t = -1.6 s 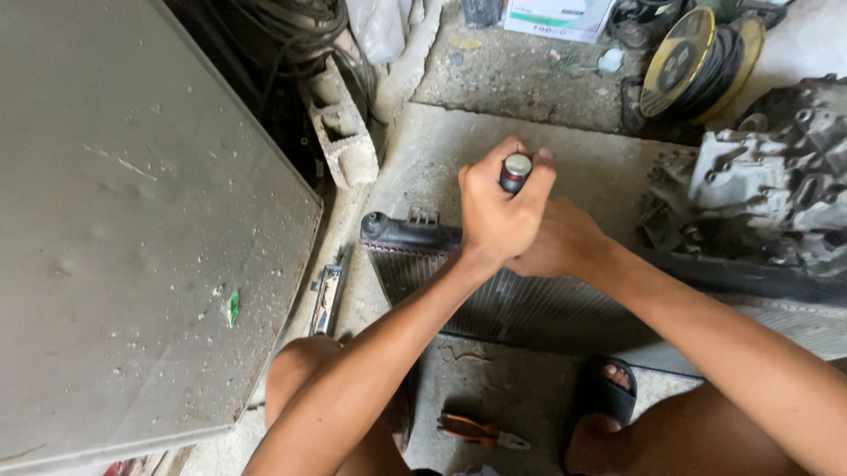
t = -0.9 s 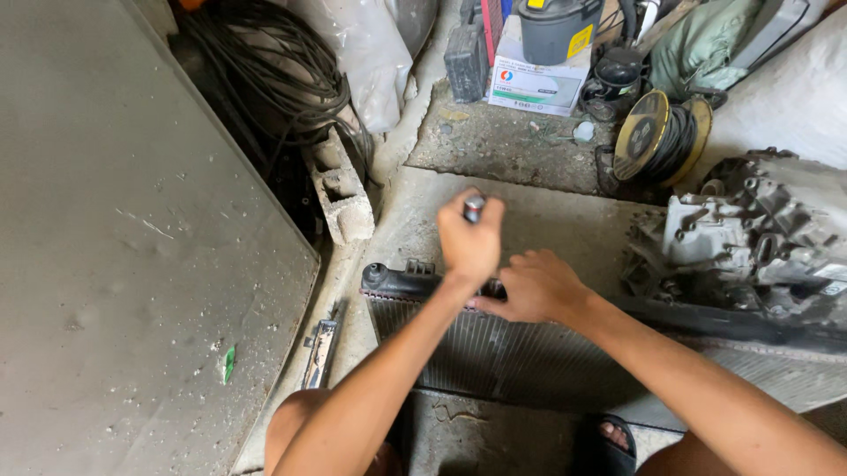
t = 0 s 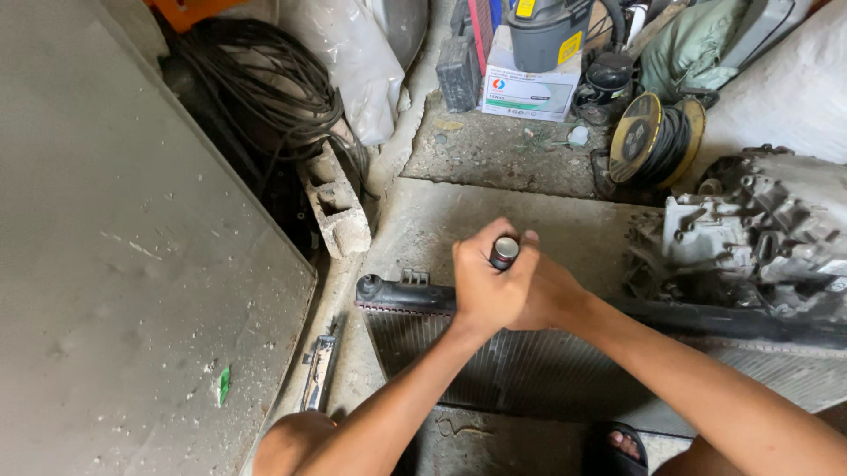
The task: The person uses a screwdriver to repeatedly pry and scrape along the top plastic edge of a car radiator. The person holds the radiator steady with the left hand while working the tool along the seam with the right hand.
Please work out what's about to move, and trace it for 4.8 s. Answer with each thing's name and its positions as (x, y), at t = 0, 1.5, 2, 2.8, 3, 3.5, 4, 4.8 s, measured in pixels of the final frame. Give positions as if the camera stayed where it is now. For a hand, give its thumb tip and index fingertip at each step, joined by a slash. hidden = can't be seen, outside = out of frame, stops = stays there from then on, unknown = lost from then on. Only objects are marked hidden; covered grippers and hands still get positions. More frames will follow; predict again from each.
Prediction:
black and red flathead screwdriver: (503, 255) (462, 245) (507, 251) (489, 281) (497, 301) (481, 239) (509, 289) (487, 239)
left hand: (519, 229)/(507, 253) (509, 239)/(498, 263) (545, 239)/(532, 256) (513, 255)/(499, 278) (521, 271)/(502, 291) (502, 224)/(494, 244) (529, 265)/(517, 279) (508, 225)/(501, 240)
right hand: (486, 306)/(485, 283) (489, 330)/(497, 305) (493, 320)/(489, 289) (488, 324)/(484, 293) (492, 327)/(487, 300) (478, 328)/(495, 307) (493, 322)/(485, 294) (478, 313)/(478, 289)

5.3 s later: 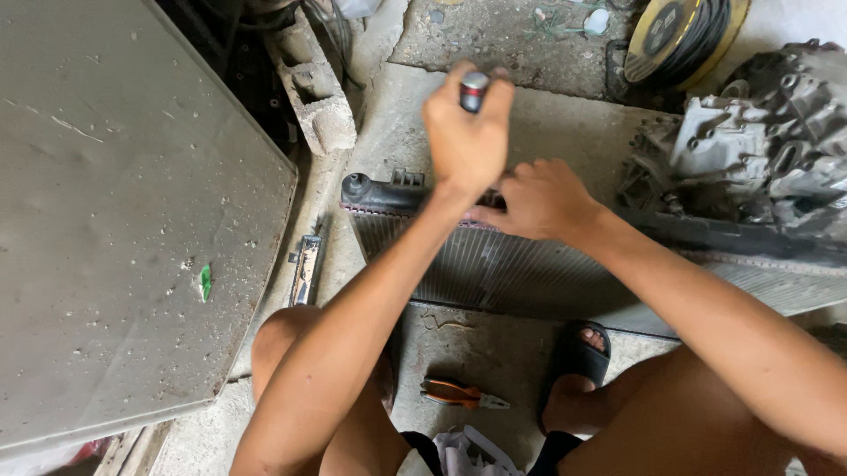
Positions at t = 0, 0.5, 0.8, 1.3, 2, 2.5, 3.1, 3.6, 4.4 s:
black and red flathead screwdriver: (472, 95) (509, 156) (509, 167) (491, 170) (514, 186) (470, 122) (487, 78) (498, 61) (466, 59)
left hand: (505, 78)/(499, 97) (544, 126)/(521, 149) (542, 136)/(519, 159) (529, 137)/(506, 165) (543, 159)/(518, 173) (505, 97)/(484, 121) (516, 66)/(502, 87) (523, 56)/(512, 74) (490, 39)/(479, 67)
right hand: (478, 220)/(512, 194) (484, 210)/(483, 173) (490, 208)/(485, 177) (495, 201)/(505, 183) (499, 198)/(509, 182) (483, 204)/(505, 183) (472, 209)/(524, 196) (475, 206)/(519, 190) (473, 200)/(509, 183)

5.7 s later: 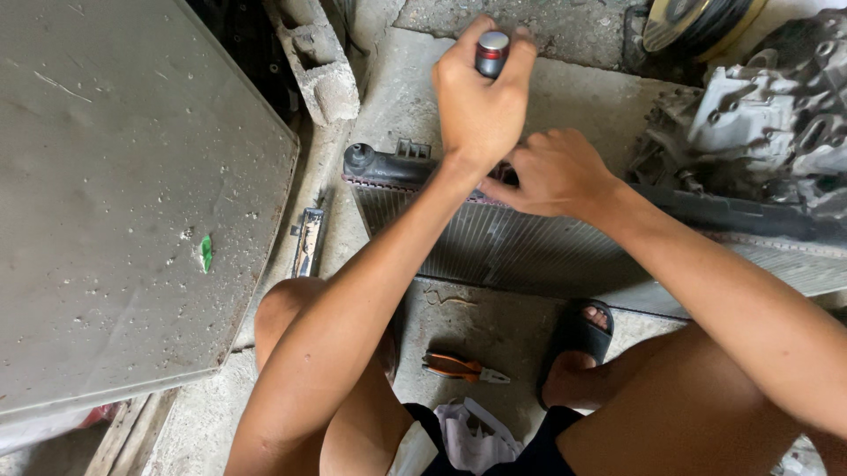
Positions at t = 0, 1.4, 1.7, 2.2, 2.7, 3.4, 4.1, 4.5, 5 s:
black and red flathead screwdriver: (491, 57) (485, 113) (499, 36) (511, 61) (520, 87) (522, 56) (541, 62) (526, 95) (528, 81)
left hand: (523, 31)/(507, 64) (499, 9)/(498, 37) (528, 16)/(516, 40) (542, 34)/(526, 57) (552, 60)/(539, 75) (551, 43)/(543, 64) (561, 53)/(546, 60) (555, 70)/(543, 78) (555, 60)/(549, 76)
right hand: (483, 191)/(531, 177) (481, 192)/(514, 200) (473, 195)/(502, 172) (483, 204)/(507, 171) (489, 205)/(498, 178) (483, 207)/(513, 176) (481, 212)/(502, 182) (496, 211)/(507, 184) (488, 217)/(501, 182)

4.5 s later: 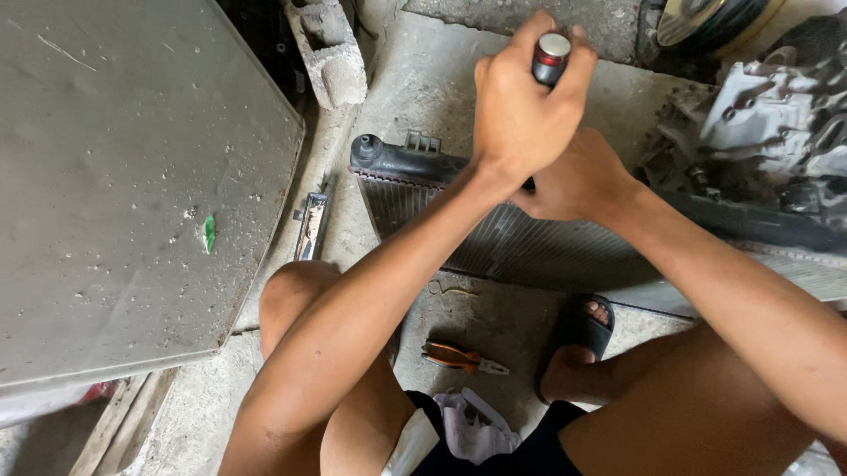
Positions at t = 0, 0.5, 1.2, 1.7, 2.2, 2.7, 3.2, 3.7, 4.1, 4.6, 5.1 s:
black and red flathead screwdriver: (549, 62) (551, 49) (552, 24) (514, 155) (502, 144) (475, 126) (385, 82) (362, 75) (325, 52) (366, 117) (364, 100)
left hand: (582, 35)/(568, 44) (581, 26)/(573, 45) (584, 4)/(558, 36) (590, 9)/(566, 48) (564, 6)/(548, 18) outside/(484, 7) outside outside outside outside outside
right hand: (509, 188)/(521, 161) (501, 194)/(515, 158) (495, 190)/(541, 171) (503, 186)/(543, 160) (489, 190)/(538, 173) (471, 187)/(513, 179) (500, 152)/(479, 184) (482, 214)/(498, 219) (511, 227)/(519, 231) (464, 252)/(444, 247) (461, 263)/(452, 255)

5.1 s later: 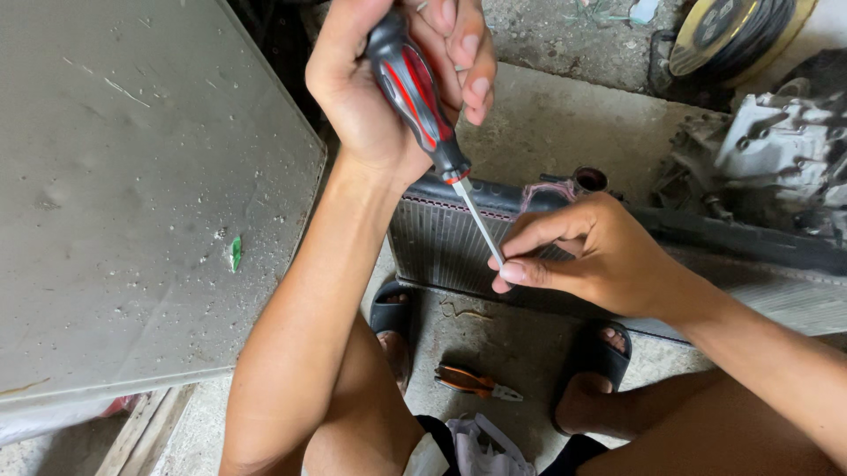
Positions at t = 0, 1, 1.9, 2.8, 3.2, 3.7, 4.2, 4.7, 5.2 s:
black and red flathead screwdriver: (439, 143) (453, 105) (482, 128) (505, 136) (502, 140) (563, 172) (582, 154) (562, 174) (559, 146)
left hand: outside/(439, 39) outside/(455, 100) outside/(475, 75) (432, 24)/(475, 33) (434, 19)/(454, 20) (578, 109)/(601, 126) (633, 143)/(614, 182) (605, 163)/(589, 187) (596, 135)/(584, 163)
right hand: (510, 276)/(500, 270) (516, 235)/(510, 250) (525, 229)/(510, 225) (559, 215)/(529, 249) (546, 220)/(523, 249) (549, 213)/(539, 191) (553, 230)/(545, 210) (533, 224)/(537, 212) (540, 212)/(540, 181)

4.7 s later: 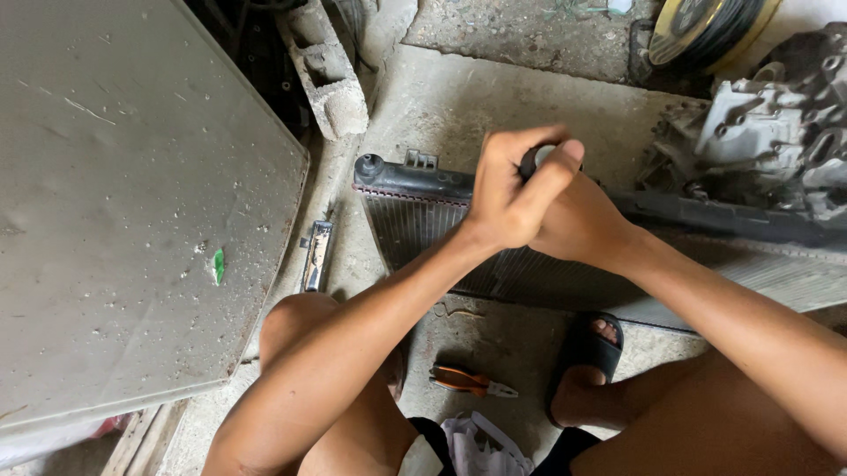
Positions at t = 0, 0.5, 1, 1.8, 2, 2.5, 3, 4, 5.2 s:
black and red flathead screwdriver: (536, 163) (531, 136) (515, 106) (524, 77) (511, 55) (522, 151) (492, 60) (494, 127) (506, 26)
left hand: (574, 150)/(562, 173) (564, 124)/(556, 151) (547, 86)/(542, 139) (516, 24)/(526, 94) (504, 5)/(518, 75) (563, 130)/(551, 149) (519, 29)/(526, 90) (521, 102)/(517, 140) outside/(510, 48)
right hand: (515, 213)/(518, 201) (521, 201)/(519, 171) (519, 177)/(525, 160) (486, 201)/(526, 181) (481, 202)/(520, 174) (523, 177)/(530, 161) (502, 173)/(526, 162) (506, 166)/(521, 151) (477, 177)/(520, 154)

